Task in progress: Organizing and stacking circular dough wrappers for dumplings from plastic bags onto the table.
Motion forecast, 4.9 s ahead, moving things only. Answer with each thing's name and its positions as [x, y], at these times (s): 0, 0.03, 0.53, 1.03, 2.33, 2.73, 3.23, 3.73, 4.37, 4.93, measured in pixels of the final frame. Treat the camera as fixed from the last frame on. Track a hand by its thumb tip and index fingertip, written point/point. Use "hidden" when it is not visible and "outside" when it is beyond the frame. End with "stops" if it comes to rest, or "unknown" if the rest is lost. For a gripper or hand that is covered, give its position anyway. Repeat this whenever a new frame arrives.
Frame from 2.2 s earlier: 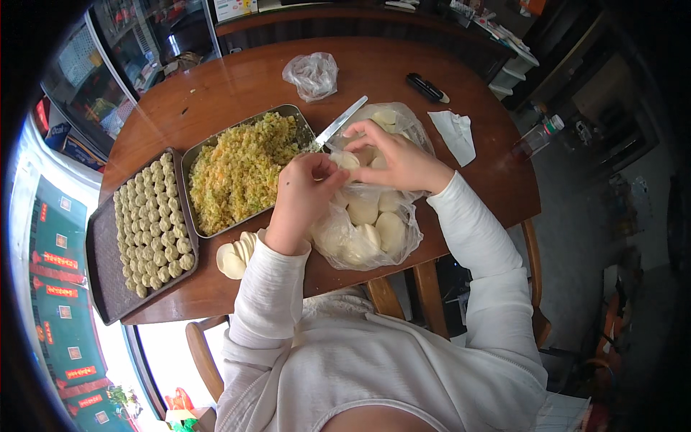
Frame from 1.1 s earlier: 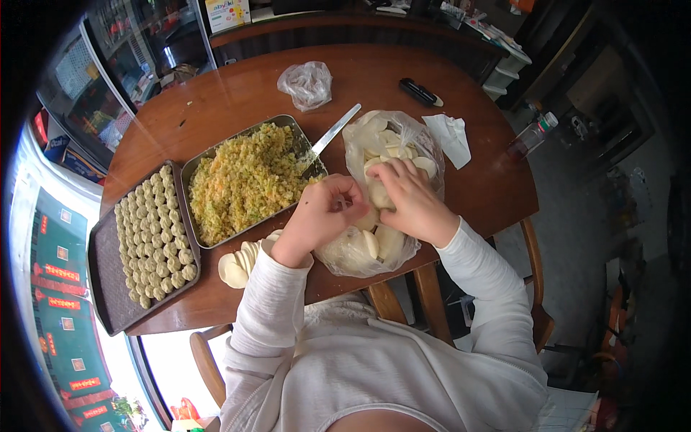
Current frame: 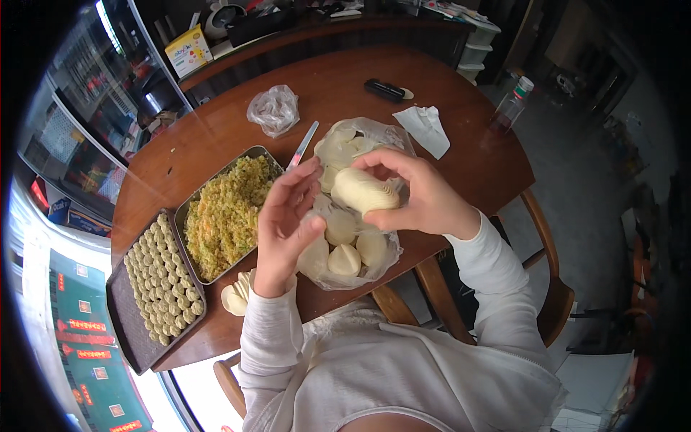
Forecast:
clear plastic bag of dough wrappers: [348, 248] [348, 248] [348, 248] [348, 248] [360, 240] [353, 241] [353, 243] [359, 242] [355, 249] [357, 252]
stack of round dough wrappers: [364, 191] [365, 194] [350, 223] [350, 221] [418, 260] [419, 259] [421, 257] [422, 254] [410, 254] [403, 263]
left hand: [322, 208]/[308, 171] [330, 216]/[314, 169] [357, 245]/[343, 203] [332, 217]/[354, 204] [418, 262]/[415, 242] [423, 263]/[421, 237] [417, 268]/[421, 246] [410, 252]/[423, 230] [380, 285]/[393, 253] [372, 290]/[384, 253]
right hand: [371, 219]/[357, 172] [369, 222]/[352, 174] [332, 233]/[338, 184] [402, 265]/[389, 254] [433, 274]/[440, 262] [429, 271]/[439, 260] [426, 279]/[437, 269] [414, 289]/[431, 257] [392, 283]/[403, 256] [402, 278]/[404, 254]

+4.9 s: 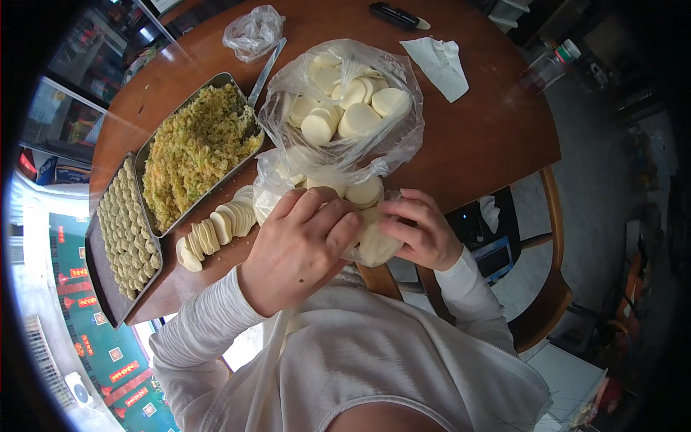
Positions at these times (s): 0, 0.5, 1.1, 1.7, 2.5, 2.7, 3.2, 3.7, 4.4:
clear plastic bag of dough wrappers: [329, 205] [327, 207] [333, 207] [329, 205] [349, 232] [347, 232] [346, 232] [341, 229] [333, 228]
stack of round dough wrappers: [376, 238] [387, 238] [389, 234] [387, 228] [380, 231] [380, 231] [380, 231] [380, 231] [368, 218]
left hand: [340, 258]/[357, 216] [375, 260]/[373, 205] [366, 243]/[375, 205] [368, 251]/[370, 209] [368, 218]/[390, 205] [366, 222]/[386, 209] [353, 225]/[379, 212] [353, 214]/[376, 198] [356, 203]/[371, 186]
right hand: [382, 243]/[384, 218] [386, 245]/[387, 203] [392, 245]/[395, 197] [388, 250]/[383, 198] [399, 254]/[403, 249] [396, 249]/[400, 244] [390, 246]/[399, 241] [393, 248]/[405, 246] [363, 248]/[376, 202]

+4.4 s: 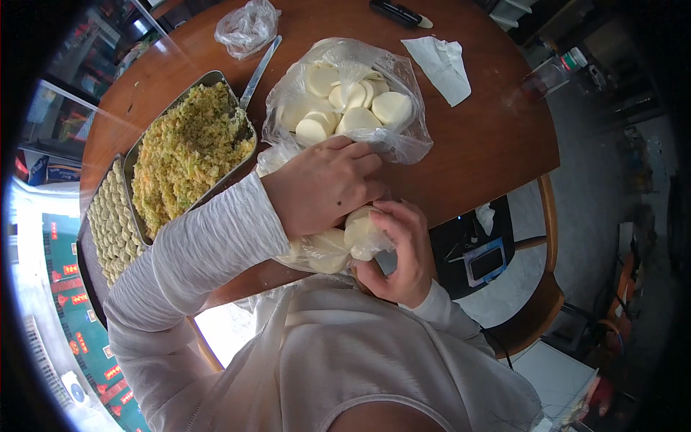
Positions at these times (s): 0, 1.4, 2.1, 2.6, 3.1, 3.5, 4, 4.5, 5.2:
clear plastic bag of dough wrappers: [329, 238] [331, 235] [337, 226] [329, 216] [329, 216] [329, 219] [329, 218] [328, 225] [340, 224]
stack of round dough wrappers: [366, 231] [368, 246] [369, 240] stops
left hand: [352, 211]/[368, 194] [343, 201]/[355, 183] [331, 201]/[347, 153] [303, 151]/[304, 144] [291, 161]/[304, 162] [319, 160]/[310, 155] [317, 165]/[307, 157] [336, 182]/[327, 168] [334, 192]/[340, 174]
right hand: [359, 258]/[374, 213] [368, 267]/[368, 230] [380, 268]/[374, 224] [394, 224]/[383, 197] [383, 219]/[383, 191] [377, 225]/[375, 193] [378, 229]/[378, 196] [379, 232]/[375, 198] [380, 227]/[374, 207]

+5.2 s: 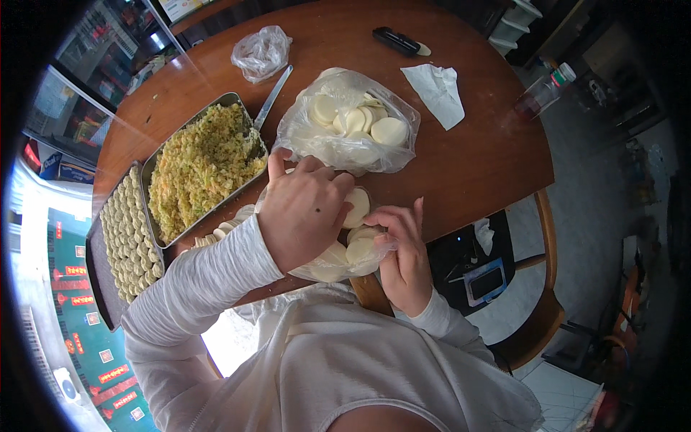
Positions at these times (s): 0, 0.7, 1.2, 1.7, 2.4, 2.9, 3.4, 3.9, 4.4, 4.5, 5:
clear plastic bag of dough wrappers: [340, 238] [323, 225] [314, 240] [280, 229] [317, 233] [332, 234] [342, 261] [332, 267] [320, 246] [320, 252] [332, 251]
left hand: [336, 208]/[342, 192] [259, 172]/[267, 159] [276, 175]/[282, 168] [331, 207]/[334, 199] [356, 290]/[301, 234] [362, 273]/[277, 195] [345, 229]/[328, 174] [373, 196]/[386, 190] [364, 207]/[361, 213] [344, 237]/[331, 228] [313, 233]/[308, 235]
right hand: [377, 240]/[371, 222] [394, 214]/[391, 200] [340, 225]/[324, 210] [337, 209]/[320, 192] [364, 224]/[375, 210] [371, 207]/[396, 186] [374, 228]/[353, 214] [396, 265]/[401, 256] [364, 189]/[343, 163] [354, 202]/[344, 183] [324, 217]/[335, 204]

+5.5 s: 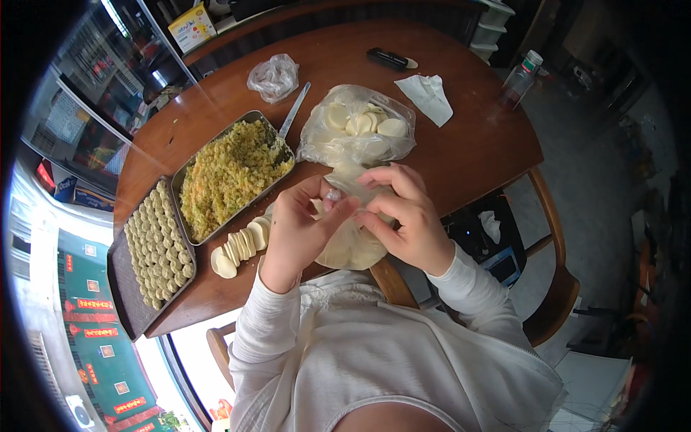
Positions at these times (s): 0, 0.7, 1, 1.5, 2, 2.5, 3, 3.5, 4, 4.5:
clear plastic bag of dough wrappers: [351, 229] [348, 226] [347, 218] [398, 73] [313, 68] [305, 69] [311, 74] stops
large clear plastic bag of dough wrappers: [357, 126] [357, 126] [357, 126] [357, 126] [357, 126] [357, 126] [357, 126] [357, 126] [354, 135] [357, 162]
left hand: [351, 204]/[335, 206] [345, 230]/[326, 226] [334, 256]/[318, 241] [206, 319]/[198, 321] [197, 305]/[189, 310] [192, 310]/[185, 310] [195, 305]/[189, 309] [193, 308]/[188, 309] [201, 311]/[191, 314] [351, 237]/[352, 220]
right hand: [361, 223]/[373, 216] [353, 224]/[353, 215] [364, 207]/[357, 196] [394, 4]/[394, 6] [312, 43]/[313, 45] [340, 69]/[339, 62] [309, 85]/[303, 63] [366, 111]/[371, 109] [358, 193]/[356, 186] [383, 235]/[378, 227]

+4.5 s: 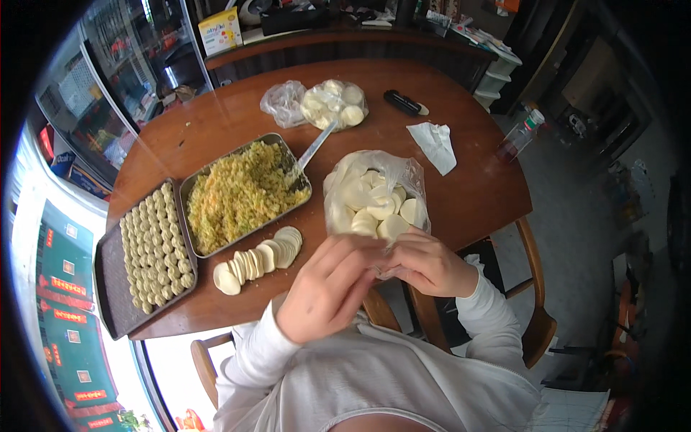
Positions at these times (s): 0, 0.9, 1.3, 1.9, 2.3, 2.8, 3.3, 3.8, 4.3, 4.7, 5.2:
large clear plastic bag of dough wrappers: [376, 203] [367, 215] [352, 216] [371, 205] [374, 205] [376, 205] [377, 209] [367, 216] [365, 218] [365, 225] [365, 224]
left hand: [366, 271]/[371, 257] [357, 258]/[350, 222] [327, 243]/[321, 198] [355, 230]/[360, 215] [378, 243]/[385, 214] [373, 242]/[384, 217] [343, 218]/[346, 196] [316, 212]/[323, 196] [310, 220]/[320, 194] [305, 222]/[317, 199] [307, 223]/[319, 204]
right hand: [390, 272]/[387, 264] [383, 206]/[388, 197] [350, 215]/[350, 208] [414, 195]/[406, 189] [401, 193]/[385, 182] [400, 191]/[381, 181] [396, 184]/[387, 178] [353, 218]/[343, 212] [350, 221]/[351, 218] [347, 225]/[330, 220] [350, 225]/[337, 223]

